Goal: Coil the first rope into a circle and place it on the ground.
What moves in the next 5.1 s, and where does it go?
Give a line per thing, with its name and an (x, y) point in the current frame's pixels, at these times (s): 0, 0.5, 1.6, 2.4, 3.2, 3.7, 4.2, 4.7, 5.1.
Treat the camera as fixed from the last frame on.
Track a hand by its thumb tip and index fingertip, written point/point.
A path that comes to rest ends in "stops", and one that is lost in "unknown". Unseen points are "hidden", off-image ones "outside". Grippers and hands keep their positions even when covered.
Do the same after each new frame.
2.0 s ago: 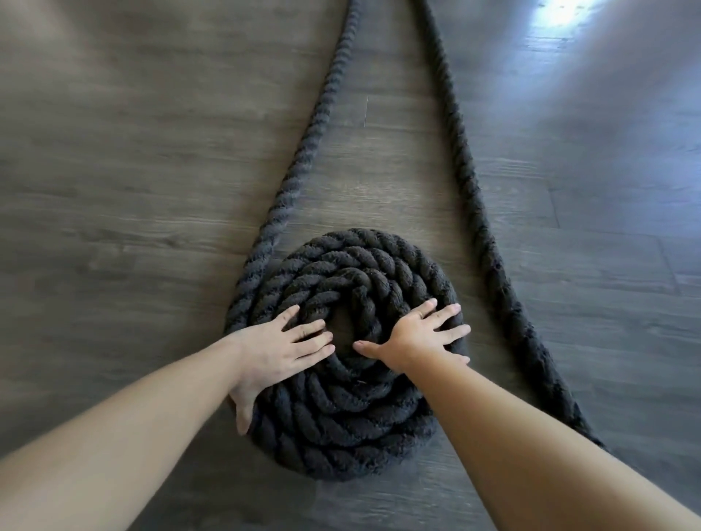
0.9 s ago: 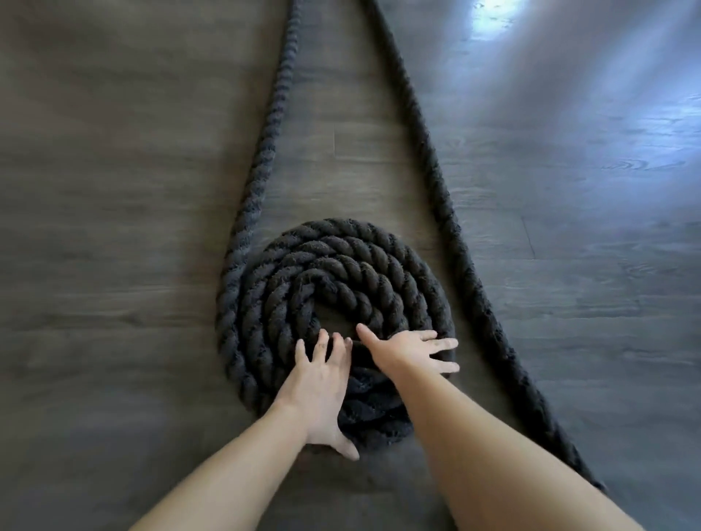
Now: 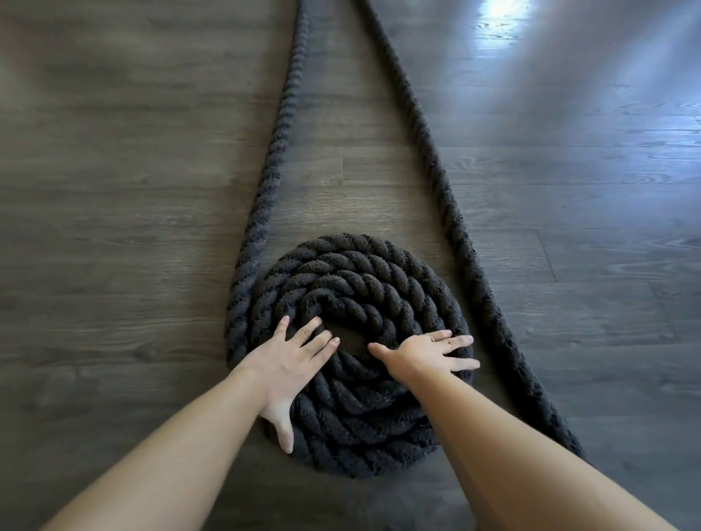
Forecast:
thick black battle rope: (353, 367) (357, 340) (368, 278) (356, 251) (353, 232) (348, 224) (339, 203) (339, 184) (339, 190)
left hand: (292, 445)/(334, 334) (320, 424)/(338, 314) (373, 348)/(353, 263) (335, 331)/(338, 242) (281, 267)/(337, 213) (279, 265)/(332, 198) (304, 260)/(318, 185) (336, 238)/(325, 174) (292, 228)/(304, 166)
right hand: (368, 340)/(452, 334) (368, 310)/(445, 289) (374, 250)/(413, 209) (365, 214)/(399, 176) (358, 216)/(431, 219) (355, 209)/(426, 206) (352, 183)/(415, 171) (351, 171)/(418, 186) (348, 180)/(408, 197)

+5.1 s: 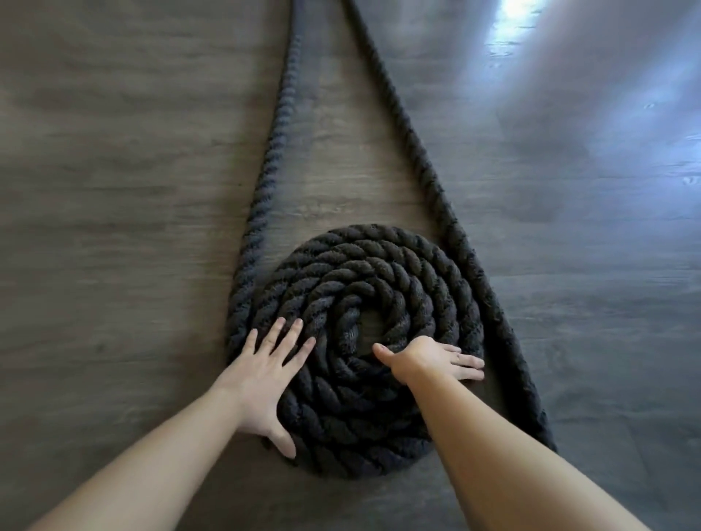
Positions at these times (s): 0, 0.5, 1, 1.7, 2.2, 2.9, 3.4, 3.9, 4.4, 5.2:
thick black battle rope: (359, 365) (355, 341) (355, 307) (355, 278) (344, 253) (339, 232) (334, 224) (328, 213) (321, 201) (320, 177)
left hand: (297, 455)/(311, 335) (326, 432)/(308, 326) (340, 406)/(314, 309) (325, 359)/(323, 287) (312, 338)/(327, 249) (323, 316)/(328, 233) (263, 267)/(321, 201) (269, 266)/(302, 200) (277, 265)/(302, 195) (271, 235)/(308, 181)
right hand: (370, 343)/(447, 357) (366, 318)/(430, 325) (362, 286)/(422, 273) (372, 257)/(424, 221) (364, 228)/(398, 183) (352, 224)/(399, 211) (350, 218)/(397, 205) (347, 208)/(390, 191) (348, 198)/(387, 178) (347, 170)/(371, 144)

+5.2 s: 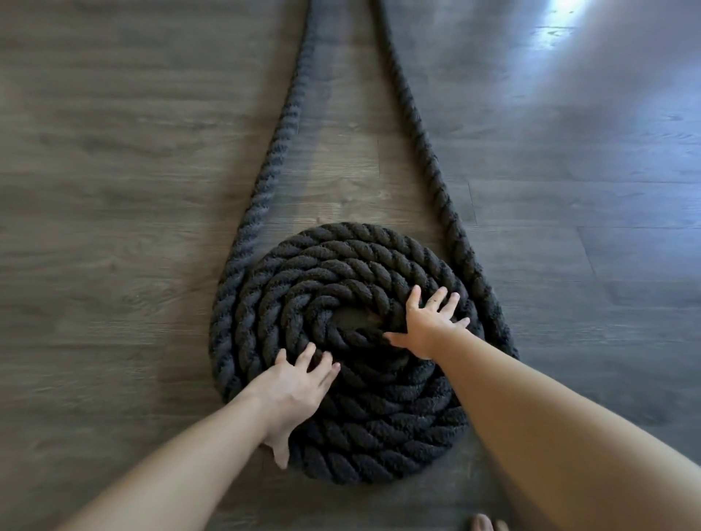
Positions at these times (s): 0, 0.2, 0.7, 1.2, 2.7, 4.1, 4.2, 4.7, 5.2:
thick black battle rope: (350, 348) (347, 340) (344, 319) (349, 290) (352, 257) (335, 207) (332, 202) (327, 195) (328, 184)
left hand: (283, 460)/(335, 357) (293, 454)/(336, 349) (317, 436)/(340, 331) (358, 398)/(351, 303) (314, 303)/(342, 263) (325, 285)/(307, 215) (329, 279)/(307, 211) (250, 226)/(313, 171) (258, 222)/(297, 162)
right hand: (386, 334)/(417, 286) (384, 324)/(412, 276) (384, 300)/(401, 250) (380, 264)/(385, 217) (357, 258)/(431, 232) (350, 195)/(382, 140) (351, 185)/(403, 146) (343, 198)/(410, 196) (346, 184)/(409, 171)

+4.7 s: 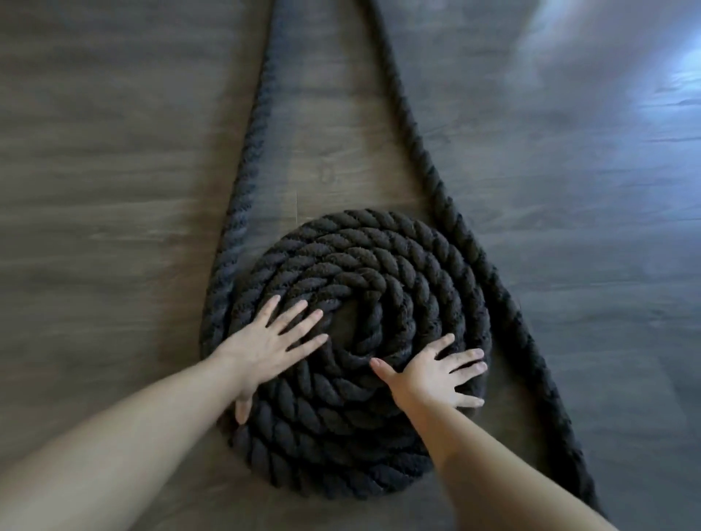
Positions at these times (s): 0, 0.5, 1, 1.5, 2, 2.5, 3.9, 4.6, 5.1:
thick black battle rope: (348, 356) (347, 333) (343, 306) (346, 279) (351, 255) (352, 242) (348, 211) (332, 191) (321, 169)
left hand: (252, 420)/(327, 327) (262, 408)/(303, 304) (287, 388)/(298, 290) (312, 365)/(304, 273) (345, 336)/(313, 256) (323, 339)/(329, 243) (257, 254)/(304, 186) (260, 259)/(288, 183) (276, 244)/(288, 169)
right hand: (368, 355)/(453, 337) (370, 330)/(447, 297) (372, 298)/(434, 249) (377, 265)/(421, 208) (382, 236)/(410, 177) (384, 225)/(410, 167) (363, 220)/(422, 201) (357, 193)/(408, 165) (354, 168)/(393, 132)

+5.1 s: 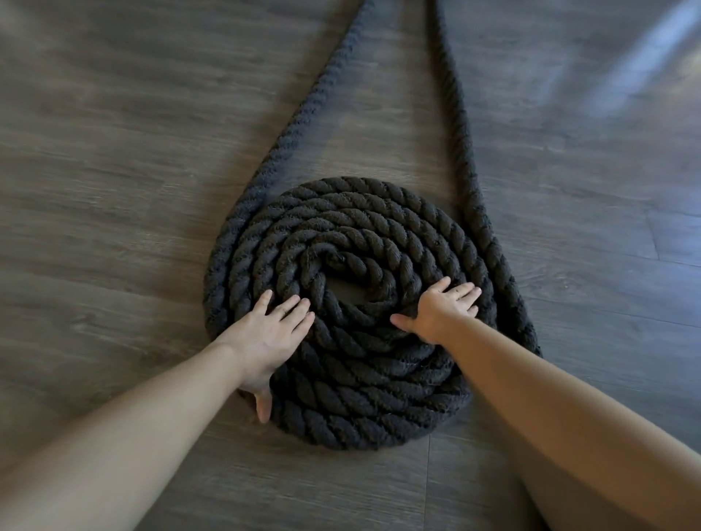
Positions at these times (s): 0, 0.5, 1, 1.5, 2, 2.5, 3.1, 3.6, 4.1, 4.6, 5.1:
thick black battle rope: (350, 313) (343, 299) (350, 274) (351, 261) (358, 245) (368, 221) (365, 192) (368, 174) (363, 166) (352, 139) (347, 121)
left hand: (267, 413)/(311, 306) (283, 403)/(313, 295) (324, 379)/(329, 278) (309, 354)/(340, 268) (332, 344)/(349, 257) (340, 295)/(364, 228) (322, 277)/(339, 197) (343, 262)/(345, 185) (263, 207)/(316, 154) (292, 199)/(317, 141) (314, 186)/(324, 129)
right hand: (391, 318)/(450, 279) (394, 303)/(444, 260) (407, 271)/(443, 224) (408, 254)/(439, 208) (410, 233)/(434, 187) (414, 205)/(424, 161) (409, 160)/(423, 121) (390, 176)/(458, 185) (388, 178)/(444, 168) (391, 145)/(433, 124) (373, 137)/(430, 137)

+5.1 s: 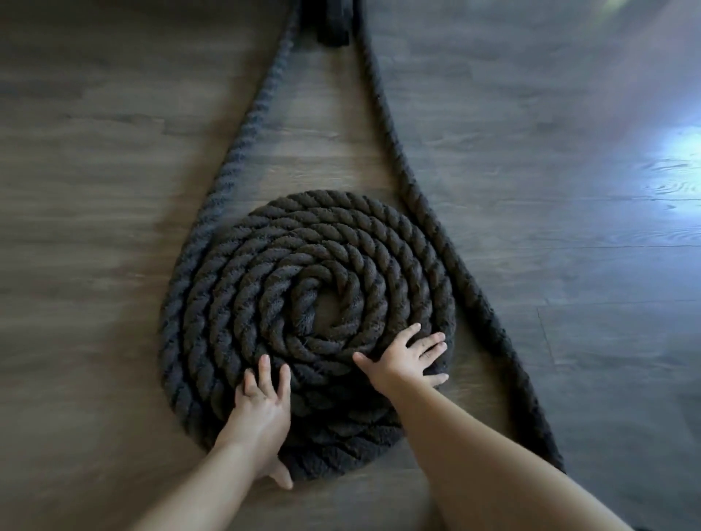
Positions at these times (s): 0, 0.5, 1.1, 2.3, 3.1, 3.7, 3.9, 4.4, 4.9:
thick black battle rope: (312, 337) (312, 316) (314, 282) (327, 228) (326, 212) (322, 208) (318, 199) (300, 156) (299, 158)
left hand: (293, 482)/(284, 363) (209, 426)/(253, 320) (248, 400)/(255, 303) (274, 319)/(294, 239) (315, 295)/(294, 229) (223, 268)/(259, 193) (230, 265)/(247, 188) (264, 223)/(249, 171) (272, 219)/(242, 200)
right hand: (351, 351)/(420, 327) (355, 324)/(416, 291) (361, 277)/(403, 234) (372, 212)/(387, 166) (343, 216)/(410, 204) (339, 218)/(402, 201) (337, 210)/(398, 191) (339, 159)/(396, 150) (337, 167)/(391, 163)

